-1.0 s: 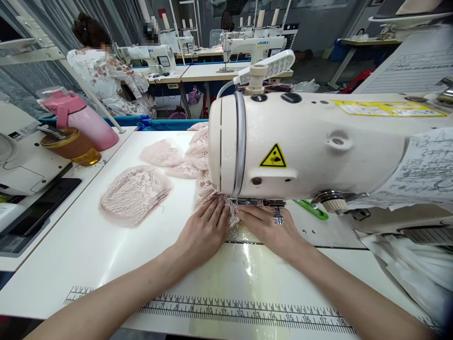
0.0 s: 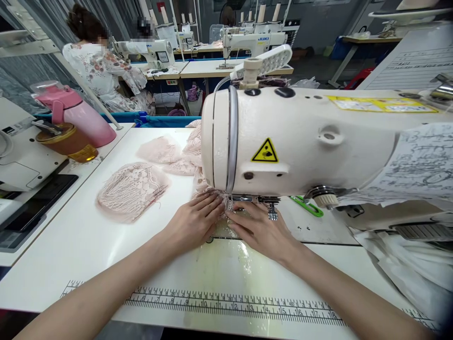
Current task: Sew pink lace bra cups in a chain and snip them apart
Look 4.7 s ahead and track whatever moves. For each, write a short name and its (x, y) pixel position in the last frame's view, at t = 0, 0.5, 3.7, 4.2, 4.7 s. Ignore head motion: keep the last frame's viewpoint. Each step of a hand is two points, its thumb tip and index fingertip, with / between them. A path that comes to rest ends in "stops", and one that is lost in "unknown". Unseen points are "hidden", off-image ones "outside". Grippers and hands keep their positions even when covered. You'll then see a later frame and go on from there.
left hand: (217, 219)/(226, 206) (217, 216)/(225, 204) (91, 177)/(89, 183) (135, 200)/(142, 198) (139, 196)/(143, 202)
right hand: (234, 223)/(229, 215) (233, 220)/(228, 210) (252, 207)/(243, 196) unknown

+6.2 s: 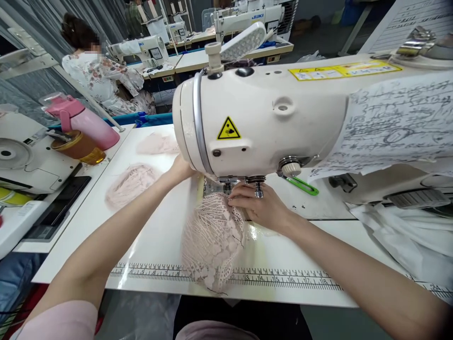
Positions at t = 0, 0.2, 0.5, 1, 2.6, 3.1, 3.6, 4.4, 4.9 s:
pink lace bra cup: (214, 241) (214, 240) (219, 245) (217, 244) (210, 218) (211, 216) (207, 210) (201, 205) (206, 198)
right hand: (245, 197)/(230, 205) (249, 196)/(232, 202) (239, 195)/(230, 188) (232, 205)/(221, 187) (240, 196)/(232, 201) (239, 198)/(230, 201) unknown

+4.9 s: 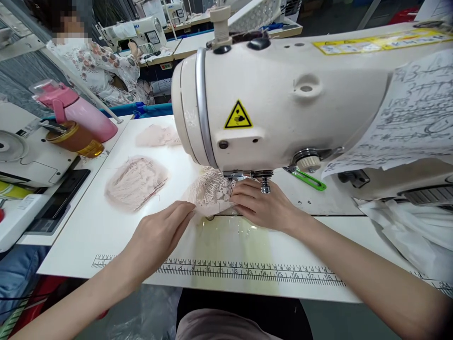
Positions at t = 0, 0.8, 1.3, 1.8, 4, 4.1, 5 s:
pink lace bra cup: (209, 193) (216, 191) (213, 191) (213, 189) (215, 189) (214, 189) (209, 182)
left hand: (192, 217)/(195, 212) (214, 195)/(223, 194) (218, 200)/(232, 189) (211, 202)/(230, 188) (221, 199)/(231, 186) (220, 200)/(232, 190) (214, 198)/(225, 187)

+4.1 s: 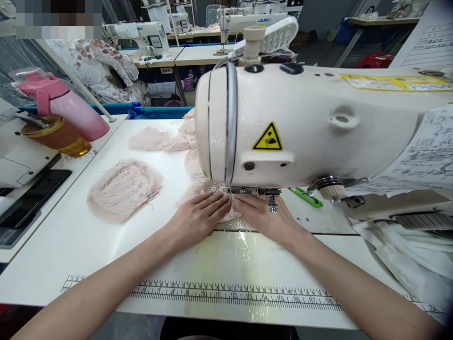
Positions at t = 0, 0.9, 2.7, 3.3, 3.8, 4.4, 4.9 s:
pink lace bra cup: (214, 201) (209, 194) (205, 192) (206, 194) (209, 198) stops
left hand: (220, 214)/(232, 203) (213, 212)/(225, 200) (223, 212)/(231, 199) (219, 207)/(223, 204) (215, 217)/(213, 222) (215, 218)/(204, 229) (219, 228)/(232, 201)

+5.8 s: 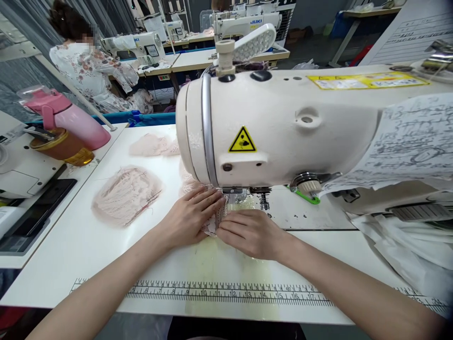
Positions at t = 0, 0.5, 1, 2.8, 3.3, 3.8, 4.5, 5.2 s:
pink lace bra cup: (205, 202) (205, 200) (202, 196) (193, 184) (194, 184) (192, 183) (192, 180) (190, 177)
left hand: (208, 222)/(225, 200) (219, 225)/(227, 201) (216, 222)/(228, 202) (212, 207)/(219, 200) (215, 209)/(224, 199) (216, 212)/(228, 203) (219, 211)/(224, 197) (222, 211)/(222, 194)
right hand: (221, 229)/(221, 233) (232, 219)/(226, 225) (239, 212)/(232, 217) unknown

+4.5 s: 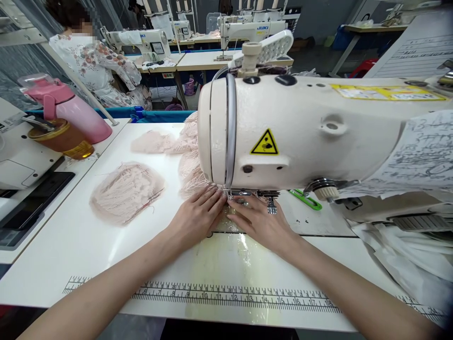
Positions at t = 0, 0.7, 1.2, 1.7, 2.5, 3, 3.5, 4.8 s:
pink lace bra cup: (127, 193) (127, 193) (127, 193) (129, 187) (152, 264) (222, 259) (216, 246) (215, 239)
left hand: (223, 212)/(228, 198) (226, 212)/(226, 195) (209, 198)/(211, 190) (138, 200)/(140, 206) (155, 211)/(151, 215) (241, 236)/(239, 214) (232, 228)/(235, 202) (229, 223)/(233, 200)
right hand: (232, 213)/(230, 201) (240, 208)/(233, 196) unknown

